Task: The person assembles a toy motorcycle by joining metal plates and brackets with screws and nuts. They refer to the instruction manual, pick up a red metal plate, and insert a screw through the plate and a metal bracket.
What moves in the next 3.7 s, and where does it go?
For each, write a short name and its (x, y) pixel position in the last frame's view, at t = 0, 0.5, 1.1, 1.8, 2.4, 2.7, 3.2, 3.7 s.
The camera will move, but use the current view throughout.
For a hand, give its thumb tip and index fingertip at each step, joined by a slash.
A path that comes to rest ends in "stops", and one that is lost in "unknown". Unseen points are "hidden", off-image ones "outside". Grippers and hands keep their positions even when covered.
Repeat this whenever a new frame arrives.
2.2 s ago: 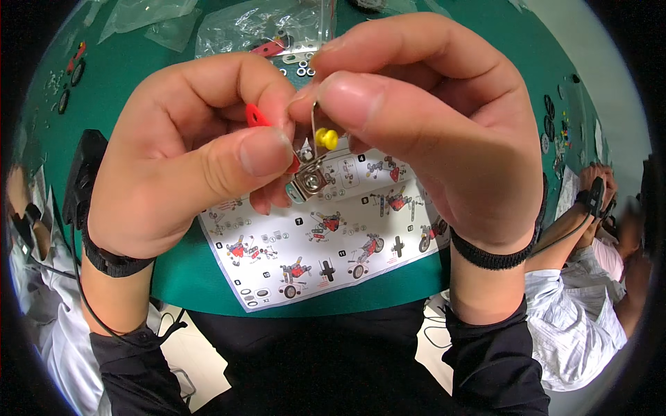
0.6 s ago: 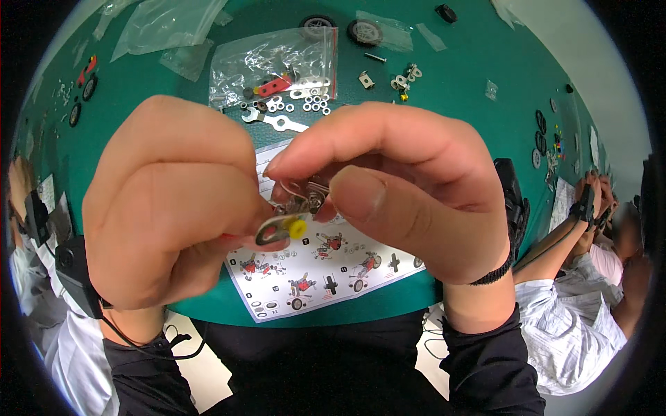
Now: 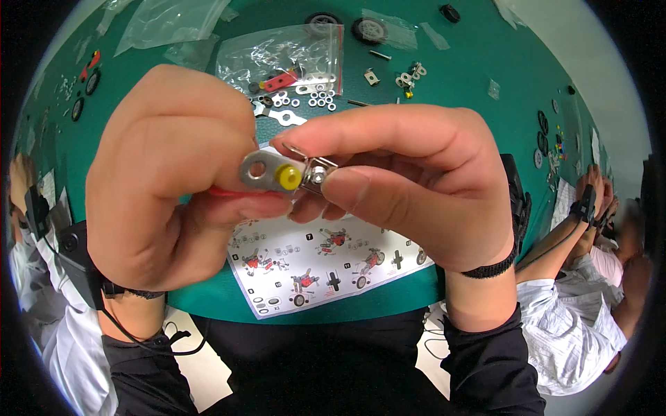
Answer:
metal bracket assembly with red plate and yellow cap: (296, 176) (293, 168) (301, 167) (310, 219) (250, 119) (246, 83) (222, 72) (112, 64)
paper instruction sheet: (331, 233) (331, 233) (331, 233) (331, 233) (331, 233) (327, 219) (311, 190) (307, 198)
left hand: (292, 208)/(240, 163) (291, 197)/(238, 162) (282, 193)/(251, 161) (264, 257)/(239, 225) (235, 142)/(225, 113) (224, 112)/(230, 89) (202, 108)/(212, 81) (93, 111)/(104, 60)
right hand: (340, 188)/(298, 150) (335, 178)/(297, 127) (340, 180)/(304, 130) (338, 209)/(310, 152) (385, 105)/(354, 98) (396, 165)/(407, 95) (415, 131)/(422, 122) (450, 114)/(443, 82)

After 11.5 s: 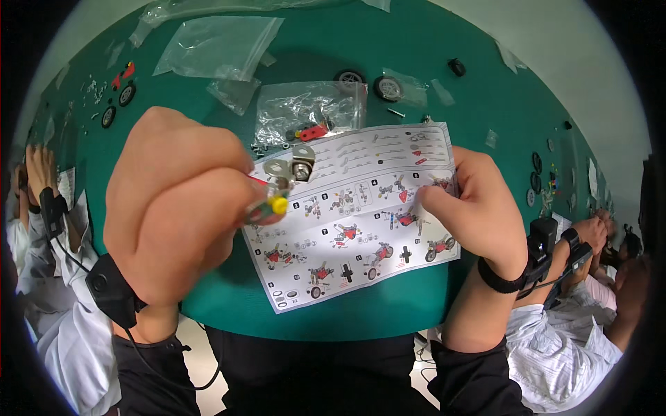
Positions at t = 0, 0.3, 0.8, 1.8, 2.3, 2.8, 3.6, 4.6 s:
metal bracket assembly with red plate and yellow cap: (279, 190) (316, 247) (336, 260) (356, 267) (353, 239) (357, 264) (354, 250) (360, 251)
paper instruction sheet: (352, 213) (342, 206) (332, 199) stops
left hand: (258, 198)/(232, 178) (258, 269)/(266, 262) (283, 272)/(295, 269) (310, 288)/(303, 261) (315, 246)/(321, 230) (300, 250)/(304, 245) (307, 258)/(302, 248) (301, 255)/(308, 257)
right hand: (434, 196)/(419, 176) (429, 190)/(419, 176) (447, 150)/(463, 133) (363, 289)/(355, 253) (374, 249)/(352, 246) (377, 276)/(356, 254) (372, 244)/(344, 222) (380, 250)/(344, 232)

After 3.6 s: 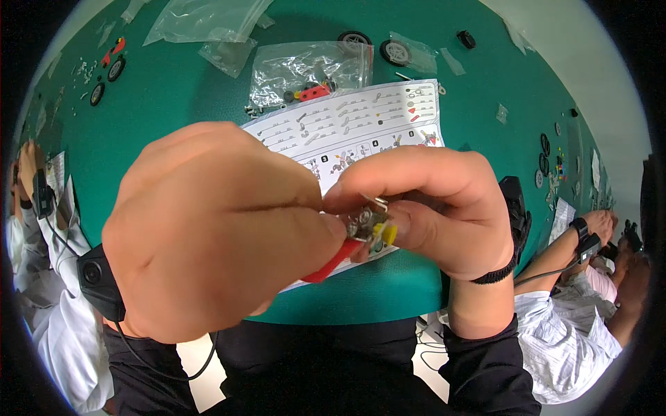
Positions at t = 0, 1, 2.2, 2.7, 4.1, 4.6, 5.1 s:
metal bracket assembly with red plate and yellow cap: (363, 229) (370, 230) (367, 249) (359, 244) (357, 247) (353, 243) (277, 144)
paper instruction sheet: (348, 159) (348, 159) (348, 159) (348, 159) (348, 159) (348, 159) (336, 191)
left hand: (306, 240)/(300, 229) (297, 237)/(306, 239) (318, 266)/(304, 253) (290, 246)/(292, 240) (299, 274)/(314, 257) (291, 254)/(300, 248) (242, 153)/(232, 141)
right hand: (388, 222)/(348, 196) (398, 229)/(349, 207) (389, 246)/(351, 217) (379, 240)/(343, 216) (389, 235)/(324, 203) (377, 230)/(318, 196) (408, 134)/(440, 88)

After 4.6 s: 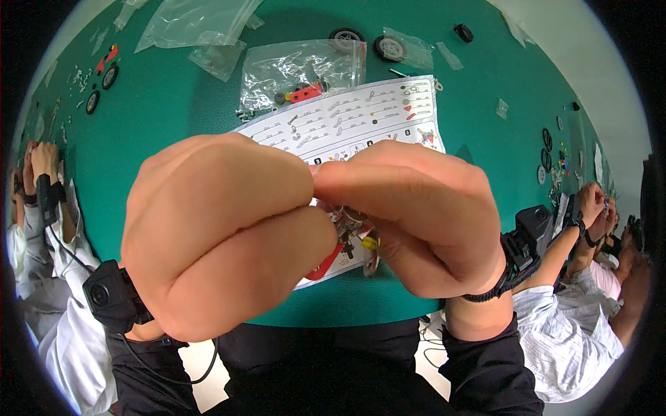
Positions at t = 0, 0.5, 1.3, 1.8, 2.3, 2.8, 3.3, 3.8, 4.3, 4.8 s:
metal bracket assembly with red plate and yellow cap: (354, 231) (274, 128) (210, 78) (218, 107) (220, 120) (217, 132) (221, 130) (225, 139) (222, 144) (225, 145)
paper instruction sheet: (339, 153) (338, 182) (320, 131) (316, 128) (324, 128) (325, 133) (325, 140) (332, 143) (338, 143) (341, 144)
left hand: (289, 243)/(298, 234) (239, 138)/(228, 124) (185, 102)/(175, 76) (208, 112)/(184, 101) (216, 127)/(192, 111) (224, 144)/(198, 127) (213, 144)/(197, 103) (221, 166)/(193, 117) (224, 169)/(191, 115) (229, 168)/(197, 114)
right hand: (379, 218)/(317, 180) (411, 124)/(442, 77) (451, 87)/(429, 70) (463, 91)/(422, 60) (491, 95)/(431, 64) (494, 98)/(437, 79) (479, 94)/(435, 91) (485, 97)/(432, 68) (499, 103)/(443, 61) (506, 106)/(451, 63)

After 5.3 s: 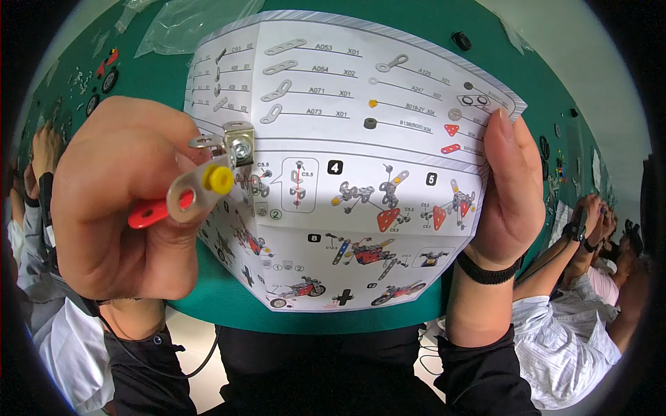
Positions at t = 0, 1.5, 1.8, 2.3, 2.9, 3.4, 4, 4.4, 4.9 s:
metal bracket assembly with red plate and yellow cap: (210, 181) (207, 186) (205, 190) (204, 193) (208, 193) (203, 191) (192, 152) (147, 93) (185, 54)
paper instruction sheet: (337, 168) (339, 173) (340, 175) (340, 176) (341, 177) (338, 180) (356, 165) (359, 166) (363, 178)
left hand: (216, 206)/(189, 135) (217, 213)/(185, 147) (213, 215)/(180, 141) (212, 225)/(183, 140) (211, 220)/(181, 143) (208, 214)/(185, 137) (206, 185)/(175, 119) (136, 133)/(140, 90) (172, 73)/(186, 60)
right hand: (507, 128)/(451, 81) (508, 131)/(451, 83) (512, 130)/(454, 84) (514, 131)/(458, 85) (526, 136)/(470, 86) (519, 138)/(463, 87) (528, 128)/(477, 91) (525, 127)/(480, 95) (532, 138)/(487, 101)

